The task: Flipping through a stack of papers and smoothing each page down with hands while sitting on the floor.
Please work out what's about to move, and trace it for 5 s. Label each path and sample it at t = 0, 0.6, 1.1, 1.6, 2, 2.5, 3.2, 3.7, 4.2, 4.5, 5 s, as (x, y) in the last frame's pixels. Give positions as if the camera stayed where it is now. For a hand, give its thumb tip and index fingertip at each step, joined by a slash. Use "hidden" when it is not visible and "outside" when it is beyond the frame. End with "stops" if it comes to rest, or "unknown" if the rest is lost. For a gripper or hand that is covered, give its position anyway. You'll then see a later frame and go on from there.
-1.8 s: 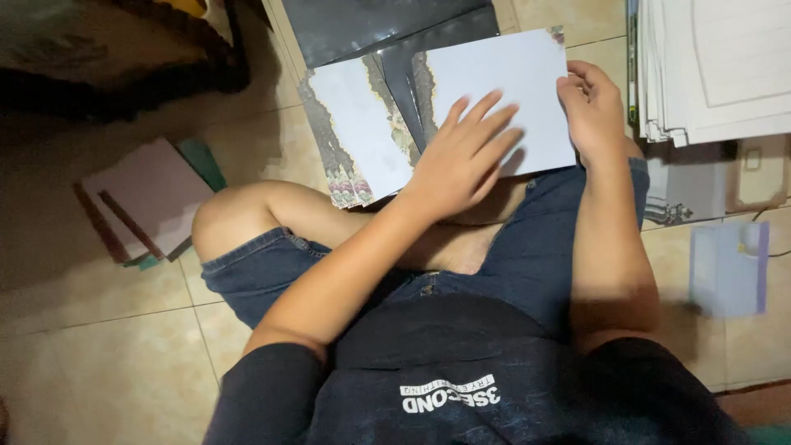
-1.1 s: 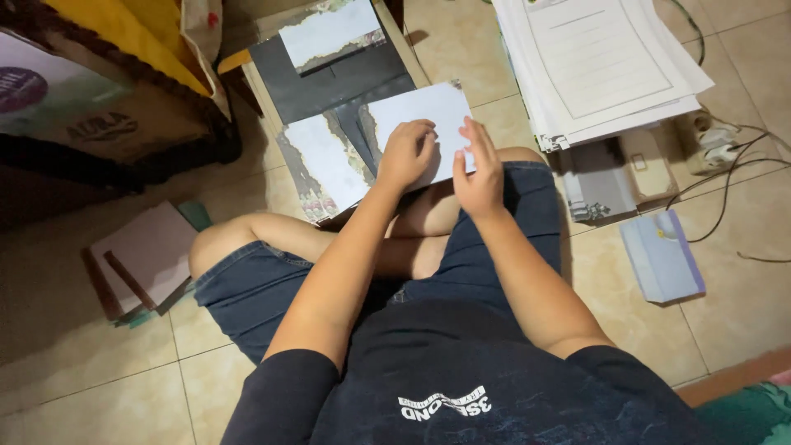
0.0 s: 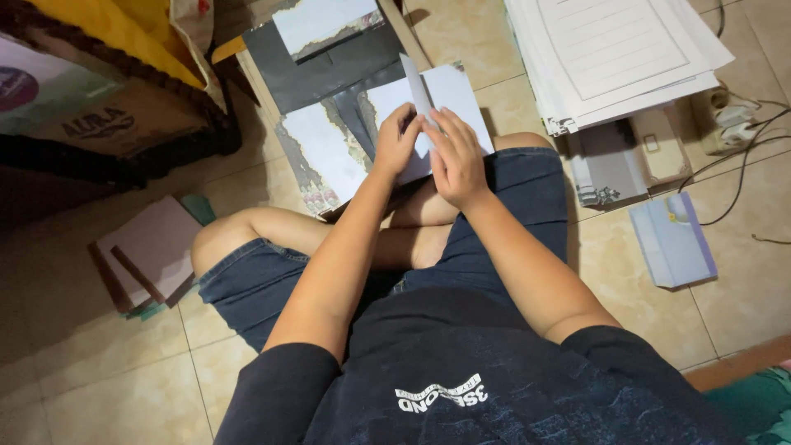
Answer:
left hand: (422, 115)/(420, 122) (427, 119)/(423, 89) (418, 110)/(410, 79) (422, 109)/(413, 79) (426, 99)/(420, 66) (427, 115)/(420, 85) (427, 103)/(418, 70) (430, 112)/(423, 82) (434, 121)/(425, 92) (427, 106)/(415, 76) (428, 105)/(416, 73)
right hand: (433, 149)/(423, 124) (441, 134)/(425, 104) (432, 118)/(421, 91) (444, 141)/(433, 112) (445, 144)/(437, 114) (440, 125)/(427, 97) (447, 143)/(436, 112) (434, 119)/(431, 92) (438, 119)/(429, 88) (445, 142)/(436, 114) (449, 149)/(438, 119)

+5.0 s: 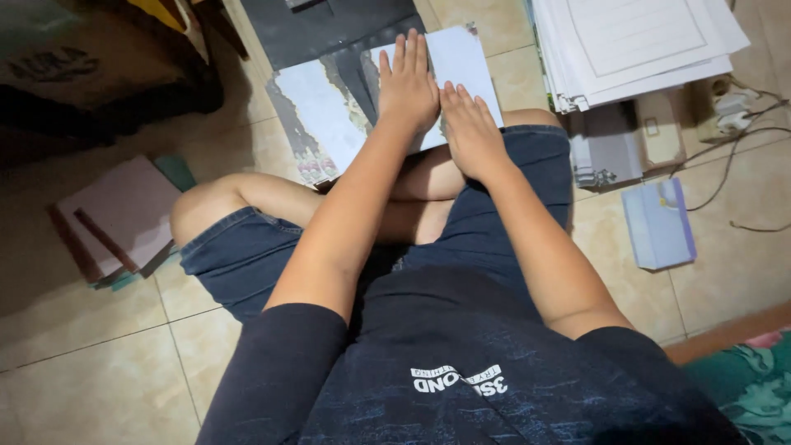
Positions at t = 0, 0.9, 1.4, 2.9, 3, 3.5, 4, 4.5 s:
white card with grey floral border: (398, 94) (399, 92) (400, 96) (316, 116) stops
white card with grey floral border: (459, 58) (459, 58) (459, 58) (459, 58) (459, 58) (430, 82) (419, 80) (411, 88)
left hand: (430, 73)/(419, 37) (436, 99)/(426, 63) (431, 98)/(420, 62) (378, 154)/(369, 127) (386, 152)/(370, 128) (445, 93)/(446, 91) (439, 81)/(435, 86) (407, 79)/(405, 62)
right hand: (450, 124)/(440, 91) (437, 69)/(428, 38) (439, 83)/(418, 53) (455, 102)/(451, 86) (458, 100)/(456, 84) (474, 104)/(488, 86) (442, 116)/(444, 94) (436, 132)/(428, 81)

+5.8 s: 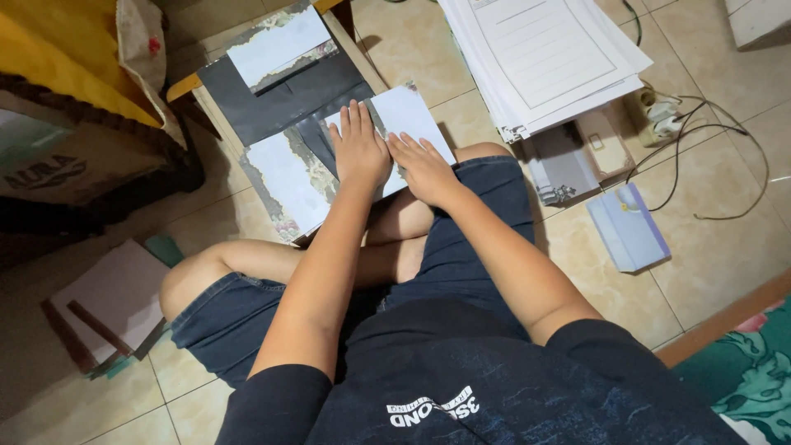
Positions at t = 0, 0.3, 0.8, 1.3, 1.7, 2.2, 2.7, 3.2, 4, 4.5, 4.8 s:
right hand: (411, 167)/(385, 143) (394, 145)/(375, 121) (397, 145)/(382, 120) (401, 149)/(385, 125) (405, 164)/(388, 136) (404, 158)/(380, 133) (402, 154)/(385, 129) (401, 152)/(385, 128) (397, 148)/(384, 123) (396, 147)/(380, 123) (403, 154)/(379, 133)

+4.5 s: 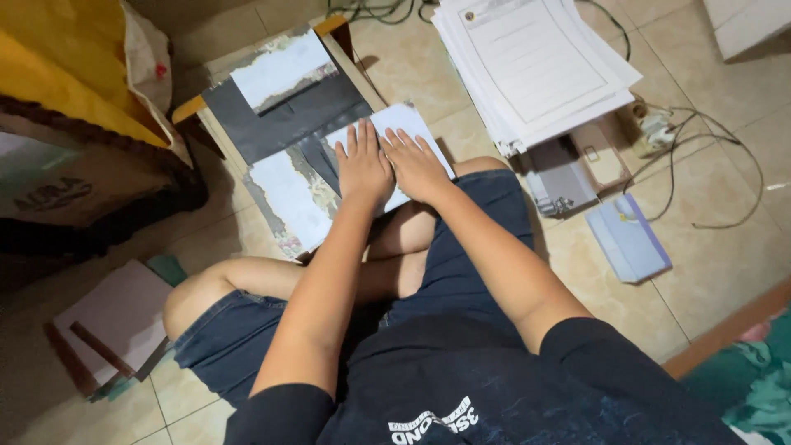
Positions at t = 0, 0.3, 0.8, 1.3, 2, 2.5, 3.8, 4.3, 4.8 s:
right hand: (397, 163)/(381, 140) (404, 169)/(380, 149) (398, 157)/(371, 136) (405, 168)/(386, 143) (402, 174)/(389, 148) (399, 167)/(387, 144) (401, 168)/(388, 144) (403, 178)/(392, 153) (411, 184)/(393, 161)

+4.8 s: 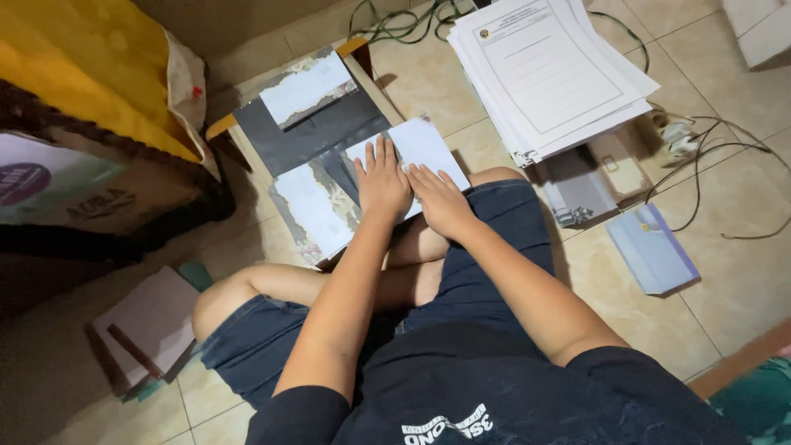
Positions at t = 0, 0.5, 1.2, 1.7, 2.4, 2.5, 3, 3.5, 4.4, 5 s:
right hand: (424, 196)/(407, 174) (422, 196)/(410, 171) (415, 177)/(400, 153) (419, 196)/(402, 175) (414, 175)/(400, 152) stops

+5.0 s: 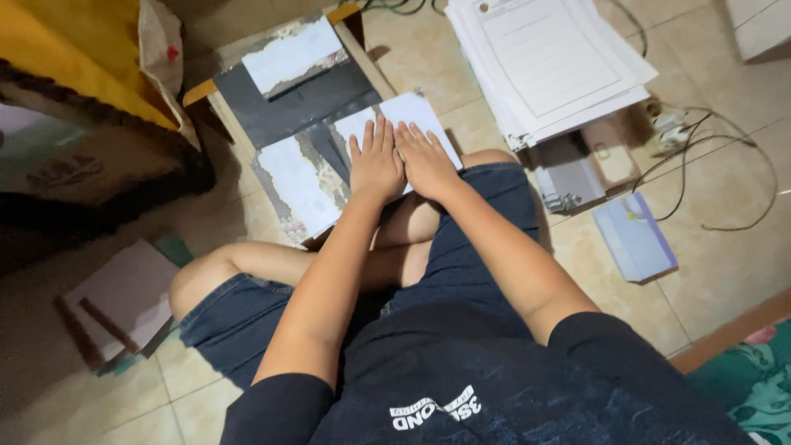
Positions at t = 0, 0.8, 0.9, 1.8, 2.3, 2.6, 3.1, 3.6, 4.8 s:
white card with grey floral border: (368, 153) (370, 155) (370, 157) (366, 155) (369, 158) (366, 164) (302, 192) stops
white card with grey floral border: (414, 110) (414, 110) (414, 110) (414, 110) (414, 110) (414, 110) (414, 110) (389, 148) (375, 153)
left hand: (396, 151)/(389, 124) (392, 148)/(379, 121) (392, 149)/(380, 122) (397, 162)/(386, 135) (418, 216)/(411, 167) (382, 213)/(396, 179) (349, 223)/(347, 194) (406, 165)/(410, 150) (382, 143)/(381, 131)
right hand: (408, 156)/(394, 130) (414, 171)/(398, 148) (414, 168)/(399, 144) (398, 150)/(384, 115) (416, 165)/(412, 155) (415, 166)/(412, 157) (413, 165)/(411, 156) (439, 157)/(450, 138) (409, 181)/(396, 153)

